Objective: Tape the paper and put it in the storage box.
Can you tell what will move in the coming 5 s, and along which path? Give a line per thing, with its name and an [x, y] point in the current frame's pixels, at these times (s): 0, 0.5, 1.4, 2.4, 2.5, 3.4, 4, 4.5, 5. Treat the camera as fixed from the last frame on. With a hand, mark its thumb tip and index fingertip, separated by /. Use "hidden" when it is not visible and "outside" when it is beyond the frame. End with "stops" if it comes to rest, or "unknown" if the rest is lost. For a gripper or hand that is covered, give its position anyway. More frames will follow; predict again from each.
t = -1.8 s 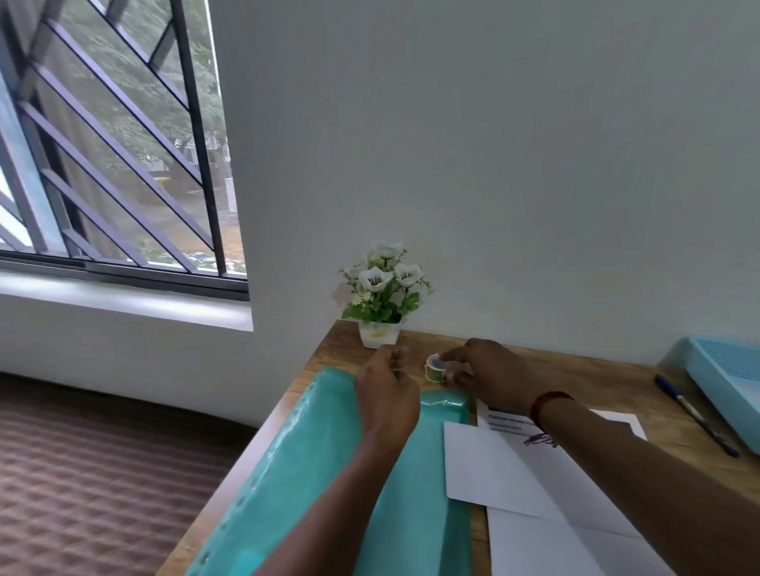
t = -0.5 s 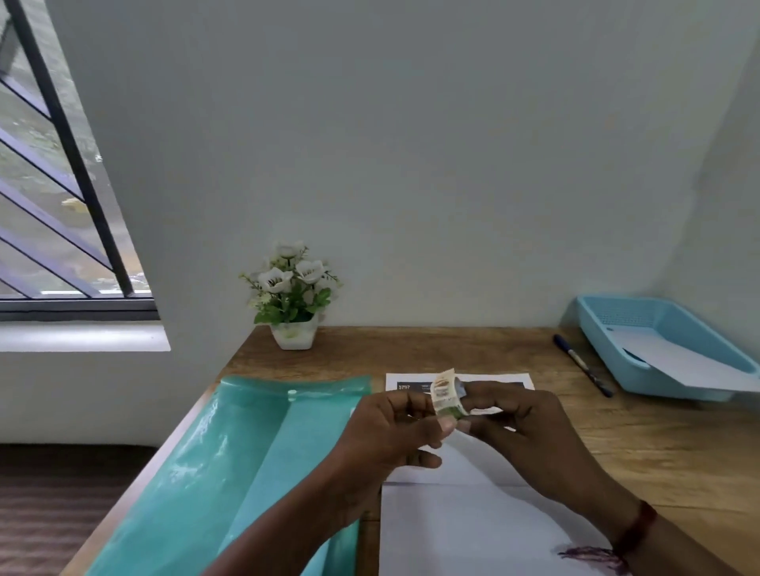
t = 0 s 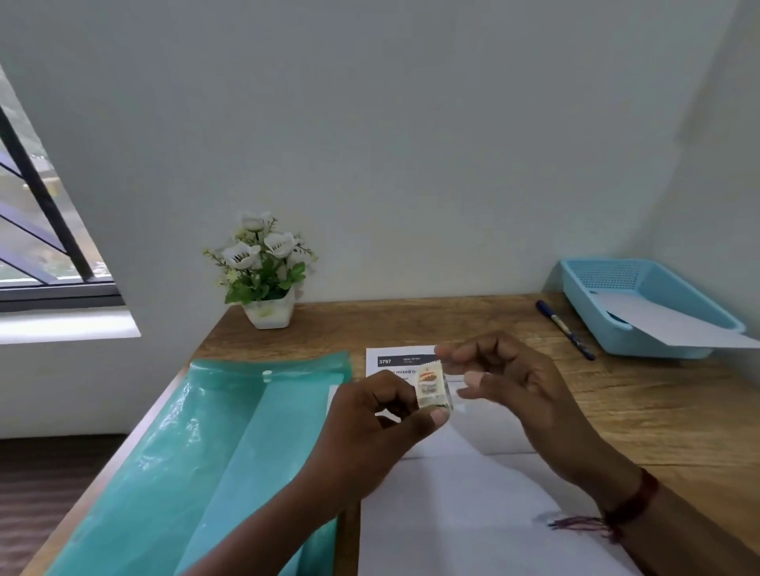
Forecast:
small roll of patterned tape: [432, 390] [437, 406] [433, 406] [436, 402] [435, 401] [431, 396] [408, 384] [343, 336] [340, 345]
small piece of patterned tape: hidden hidden hidden hidden hidden [458, 385] [465, 389] [505, 360] [550, 393]
left hand: [444, 413]/[427, 423] [451, 432]/[425, 441] [442, 427]/[425, 432] [439, 417]/[422, 429] [442, 416]/[421, 428] [436, 415]/[427, 429] [414, 401]/[401, 410] [334, 343]/[337, 337] [322, 356]/[331, 361]
right hand: [476, 378]/[456, 363] [453, 393]/[440, 381] [452, 392]/[448, 377] [456, 389]/[447, 375] [457, 389]/[447, 375] [472, 381]/[452, 366] [475, 390]/[470, 382] [507, 368]/[507, 356] [557, 399]/[553, 384]

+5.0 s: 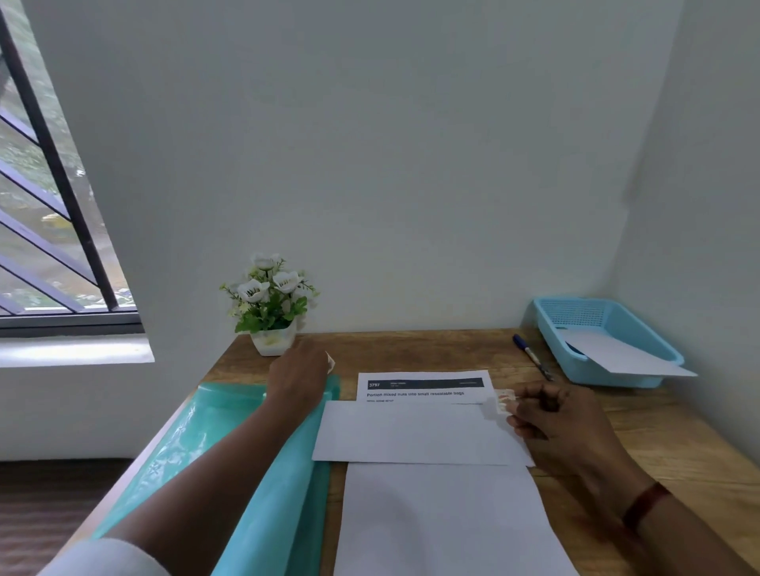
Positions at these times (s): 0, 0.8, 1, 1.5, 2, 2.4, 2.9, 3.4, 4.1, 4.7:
small piece of patterned tape: [506, 401] [512, 402] [506, 400] [513, 404] [506, 412] [504, 411] [506, 411] [503, 413] stops
left hand: [312, 373]/[320, 378] [337, 362]/[343, 370] [416, 382]/[421, 383] [494, 412]/[493, 399] [503, 420]/[495, 397] [503, 418]/[495, 395] [502, 423]/[502, 403] [500, 424]/[503, 405] [498, 430]/[499, 411] [498, 429]/[497, 411]
right hand: [512, 406]/[508, 393] [518, 394]/[514, 393] [515, 394]/[511, 397] [520, 397]/[515, 402] [511, 402]/[506, 406] [507, 401]/[505, 405] [504, 404]/[502, 406] [504, 405]/[503, 404] [503, 407]/[506, 402] [506, 415]/[500, 408]

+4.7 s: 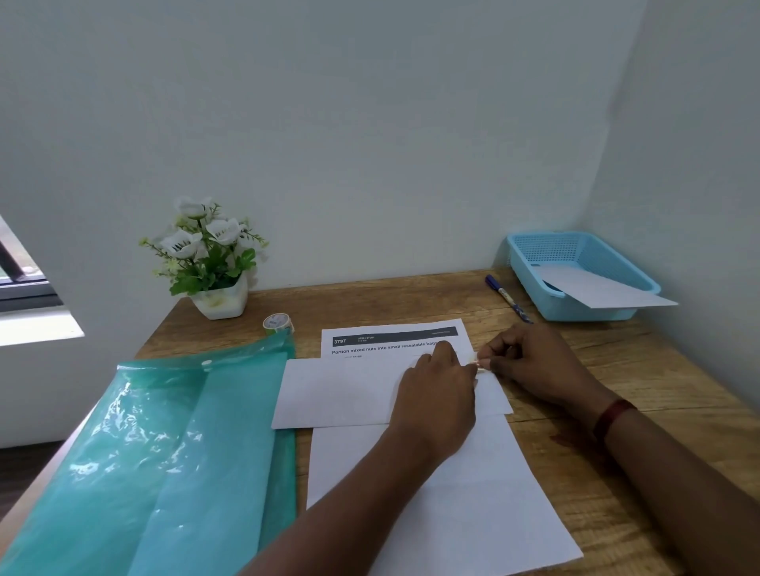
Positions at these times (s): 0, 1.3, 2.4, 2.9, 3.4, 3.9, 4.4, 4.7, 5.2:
small piece of patterned tape: [477, 363] hidden [477, 361] hidden hidden hidden [486, 334] [516, 354] [535, 216]
white envelope: [384, 391] [384, 391] [384, 391] [384, 391] [380, 405] [339, 369] [390, 407] [445, 461] [508, 395]
left hand: [474, 376]/[472, 357] [474, 371]/[478, 362] [465, 372]/[464, 354] [386, 343]/[396, 336] [313, 375]/[284, 380] [307, 340]/[314, 339] [339, 345]/[350, 333] [360, 389]/[364, 377] [411, 368]/[409, 376]
right hand: [482, 360]/[475, 354] [490, 371]/[464, 357] [476, 392]/[466, 363] [482, 386]/[477, 353] [427, 400]/[422, 353] [427, 377]/[416, 335] [422, 376]/[394, 413] [440, 404]/[443, 397] [493, 362]/[476, 349]

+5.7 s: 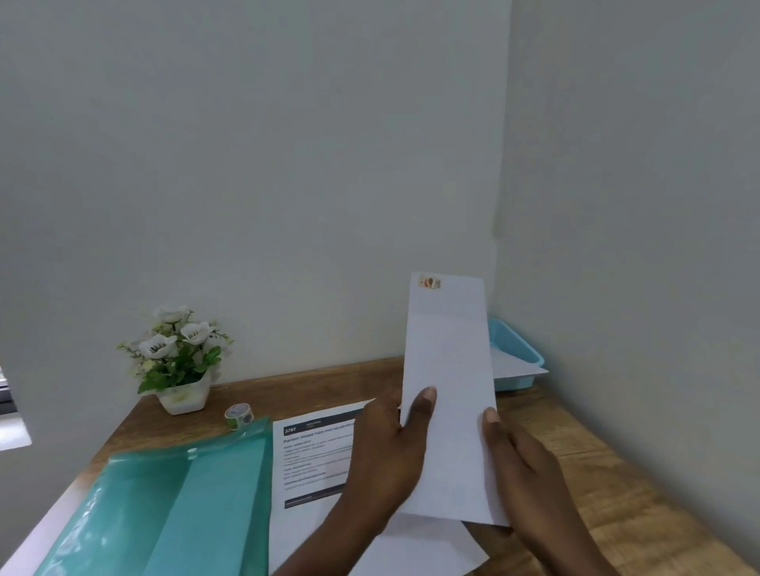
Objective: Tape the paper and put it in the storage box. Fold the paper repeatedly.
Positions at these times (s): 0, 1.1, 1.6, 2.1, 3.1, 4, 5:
small piece of patterned tape: [430, 283] [464, 293] [467, 338] [465, 338] hidden hidden hidden
white envelope: [451, 386] [501, 333] [499, 358] [496, 355] [492, 361] stops
translucent green plastic folder: [166, 517] [166, 517] [166, 517] [166, 517] [166, 517] [134, 569] [107, 571]
left hand: [434, 382]/[436, 391] [483, 339]/[469, 337] [490, 360]/[473, 360] [484, 358]/[464, 361] [369, 420]/[370, 400] [264, 471]/[257, 434] outside
right hand: [488, 406]/[469, 432] [540, 335]/[544, 366] [525, 352]/[536, 363] [527, 340]/[543, 350] [443, 455]/[437, 450] [348, 464]/[340, 427] outside/[134, 544]

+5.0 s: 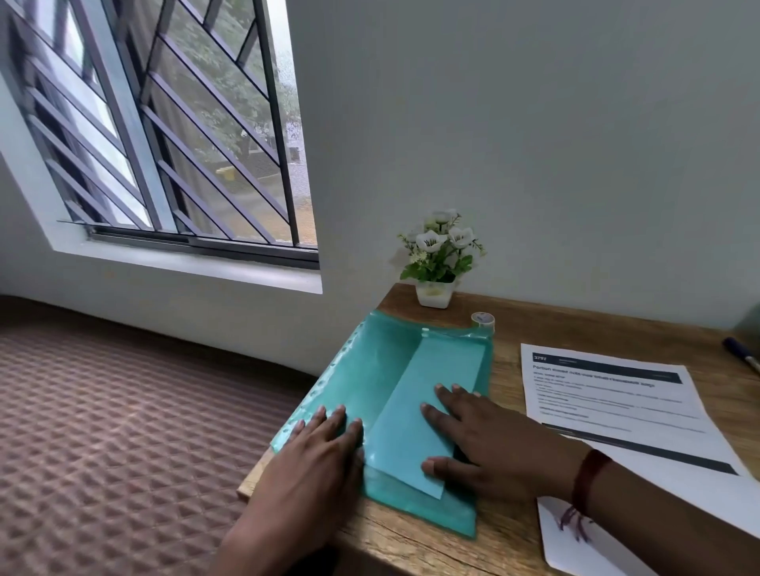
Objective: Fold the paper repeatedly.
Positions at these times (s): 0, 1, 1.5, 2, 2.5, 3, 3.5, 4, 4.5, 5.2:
printed white paper sheet: [635, 451] [635, 451] [629, 450] [621, 458] [624, 461] [627, 452] [625, 460] [617, 467] [612, 464] [608, 458]
translucent green plastic folder: [398, 404] [382, 387] stops
left hand: [361, 452]/[366, 401] [544, 357]/[547, 336] [588, 368]/[578, 338] [585, 397]/[557, 339] [553, 383]/[532, 310] [548, 363]/[571, 308] [555, 385]/[568, 370] [597, 416]/[589, 374] [587, 407]/[577, 368] [567, 395]/[565, 347]
right hand: [425, 464]/[419, 394] [579, 383]/[569, 331] [669, 398]/[672, 355] [650, 416]/[664, 346] [663, 397]/[699, 334] [695, 390]/[690, 388] [672, 406]/[643, 373] [624, 438]/[617, 380] [622, 425]/[609, 377] [649, 416]/[639, 370]

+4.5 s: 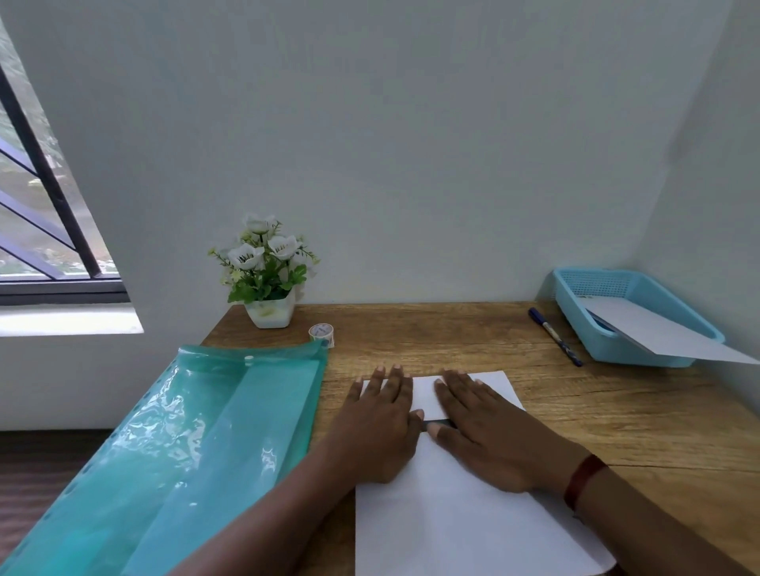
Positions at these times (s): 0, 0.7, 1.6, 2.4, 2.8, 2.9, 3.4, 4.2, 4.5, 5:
printed white paper sheet: [445, 463] [443, 456] [450, 443] [440, 428] [435, 427] [435, 426] [438, 426] [448, 433] [448, 435] [444, 419]
left hand: [418, 411]/[409, 370] [398, 404]/[395, 351] [387, 385]/[412, 375] [431, 431]/[424, 379] [431, 423]/[428, 376] [433, 430]/[421, 376] [408, 414]/[399, 367] [404, 426]/[399, 365] [408, 431]/[400, 374] [401, 409]/[402, 348]
right hand: [438, 429]/[435, 374] [469, 406]/[460, 360] [488, 388]/[475, 376] [449, 439]/[448, 376] [434, 439]/[427, 381] [437, 434]/[431, 379] [467, 408]/[458, 369] [481, 428]/[466, 375] [482, 431]/[464, 375] [474, 411]/[474, 349]

